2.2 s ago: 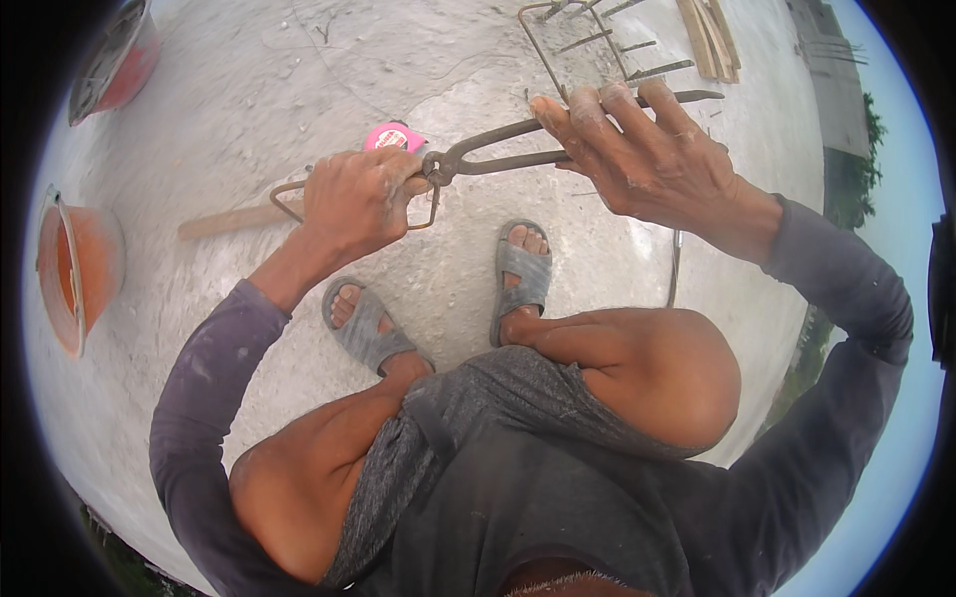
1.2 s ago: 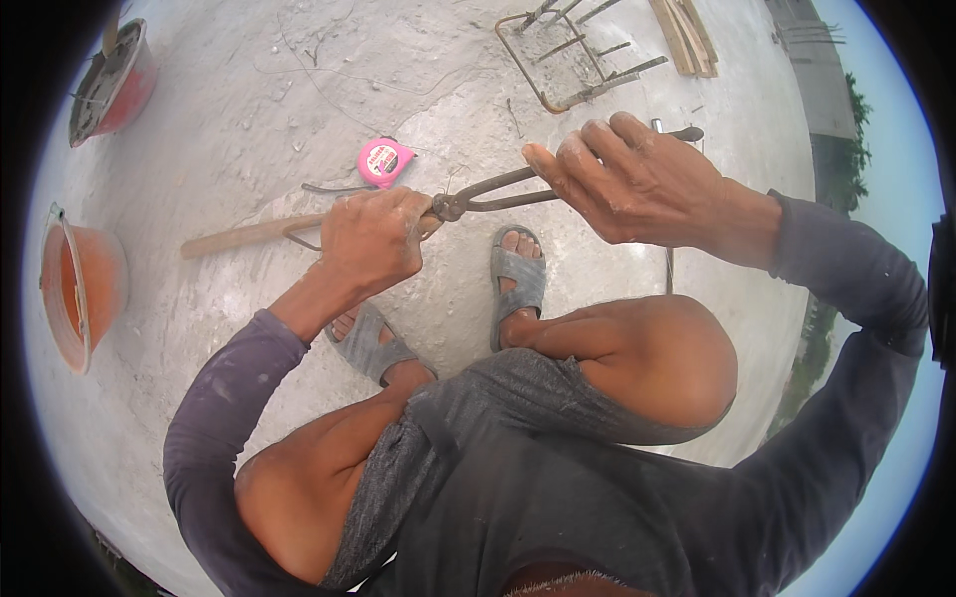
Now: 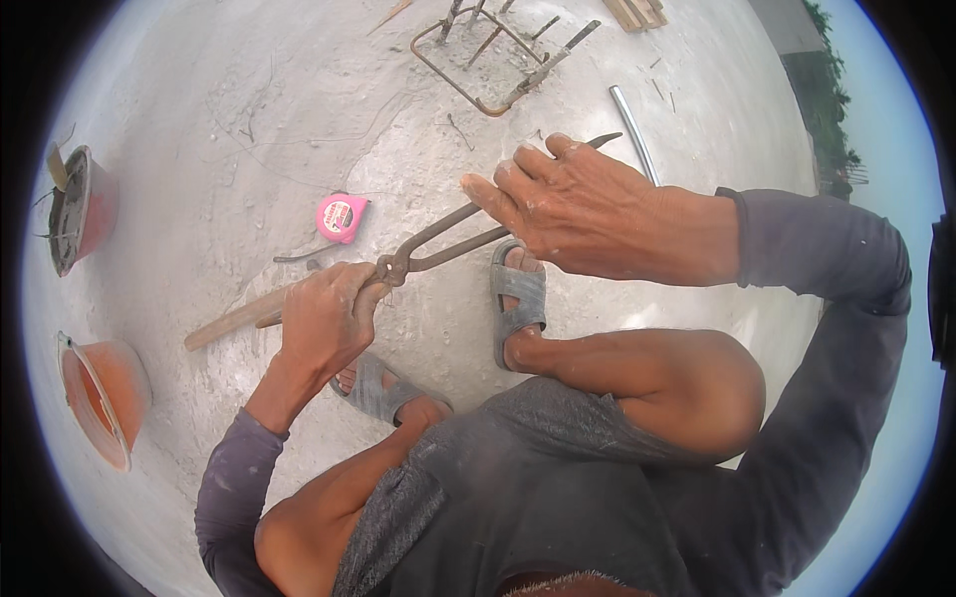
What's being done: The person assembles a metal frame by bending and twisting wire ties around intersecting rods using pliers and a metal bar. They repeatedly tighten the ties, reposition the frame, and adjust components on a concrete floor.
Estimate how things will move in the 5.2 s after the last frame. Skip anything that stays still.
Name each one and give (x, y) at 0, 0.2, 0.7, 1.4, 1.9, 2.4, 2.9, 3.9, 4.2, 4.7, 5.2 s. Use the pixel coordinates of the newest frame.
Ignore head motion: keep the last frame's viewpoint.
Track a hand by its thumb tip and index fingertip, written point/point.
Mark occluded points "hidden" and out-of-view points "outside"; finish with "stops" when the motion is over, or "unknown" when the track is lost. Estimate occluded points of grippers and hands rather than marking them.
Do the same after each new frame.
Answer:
long-handled steel pincer pliers: (456, 236) (491, 261) (467, 213) (470, 245) stops
square rebar stirrup: (306, 310) (313, 312) (295, 275) (407, 102) (494, 30) (511, 16) (510, 18) (479, 47) stops
left hand: (379, 289)/(375, 275) (392, 298)/(388, 288) (261, 251)/(256, 277) (463, 230)/(472, 198) (381, 82)/(403, 75) outside outside (401, 1)/(399, 3) (395, 4)/(394, 6) (394, 4)/(391, 7) outside/(404, 3)
right hand: (538, 225)/(499, 197) (538, 265)/(574, 274) (501, 232)/(508, 218) (537, 60)/(483, 83) (582, 39)/(565, 41) (569, 46)/(554, 51) (562, 45)/(553, 54) (515, 81)/(512, 104) (512, 78)/(509, 101) stops

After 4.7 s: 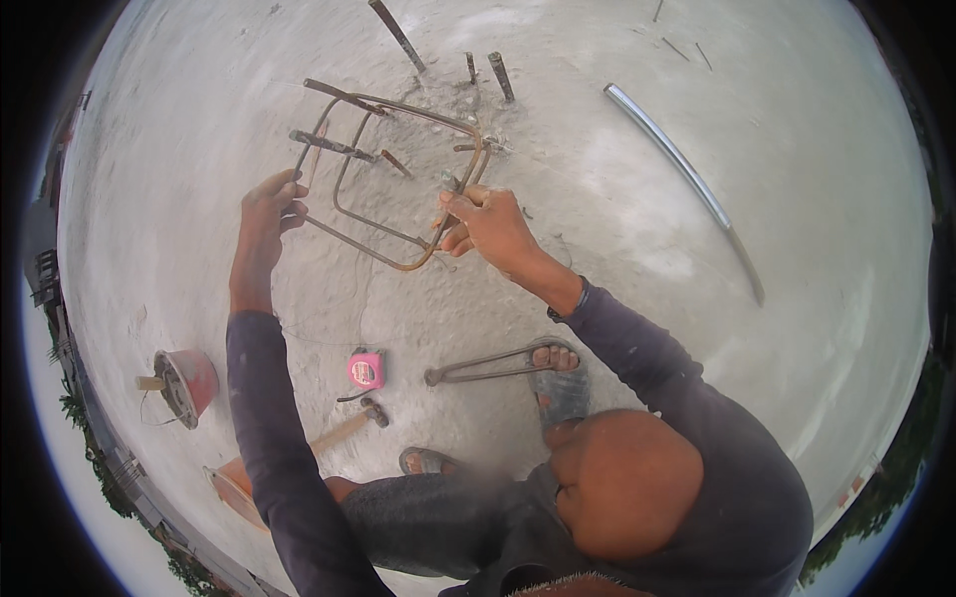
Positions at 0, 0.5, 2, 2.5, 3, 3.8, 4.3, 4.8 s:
square rebar stirrup: (388, 179) (391, 178) (395, 162) (315, 212) (254, 297) (278, 297) stops
chrome and rusty metal pipe: (698, 184) (698, 184) (698, 184) (698, 184) (698, 184) (692, 177) (699, 180) (712, 159)
left hand: (290, 185)/(298, 175) (299, 163)/(304, 165) (300, 151)/(307, 135) (223, 198)/(229, 183) (212, 310)/(216, 304) (233, 290)/(225, 284) (293, 270)/(292, 262) (321, 272)/(323, 266)
right hand: (442, 195)/(445, 219) (440, 197)/(450, 226) (447, 210)/(461, 215) (422, 305)/(417, 269) (668, 226)/(679, 212) (697, 192)/(698, 170) (704, 181)/(702, 158) (714, 166)/(712, 150)

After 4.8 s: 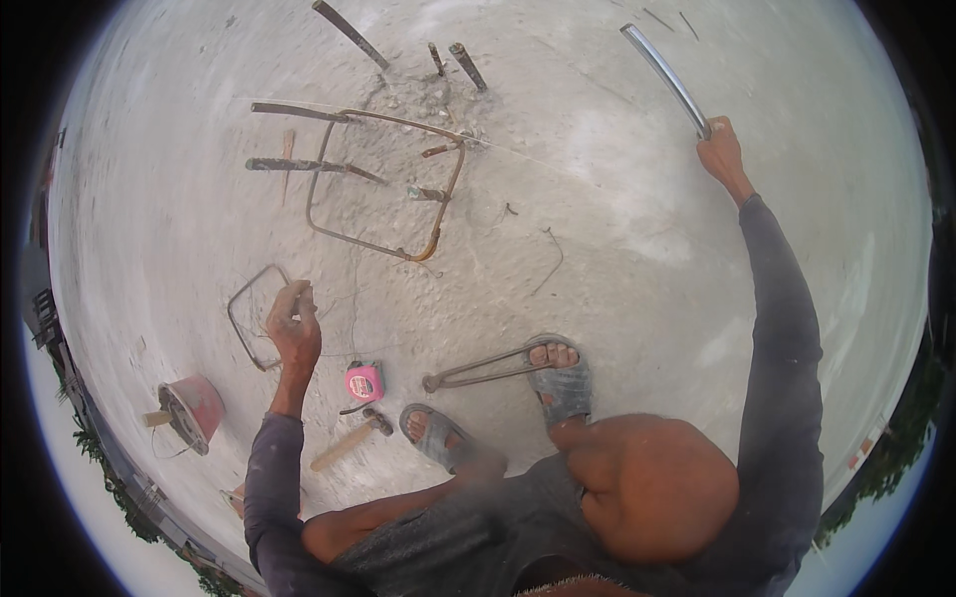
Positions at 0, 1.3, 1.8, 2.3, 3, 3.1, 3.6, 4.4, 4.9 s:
chrome and rusty metal pipe: (705, 134) (370, 280) (337, 386) (356, 312) (295, 322) (289, 322) (264, 334) (267, 304) (238, 290)
left hand: (305, 292)/(307, 285) (501, 489)/(480, 506) (413, 542)/(399, 542) (391, 448)/(380, 463) (321, 455)/(319, 471) (303, 452)/(310, 478) (294, 455)/(301, 487) (268, 491)/(272, 528) (231, 495)/(236, 535)
right hand: (707, 141)/(704, 124) (506, 509)/(501, 450) (334, 413)/(323, 427) (328, 350)/(346, 368) (296, 321)/(316, 353) (293, 318)/(311, 351) (291, 133)/(311, 133) (299, 91)/(316, 89) (304, 62)/(311, 74)

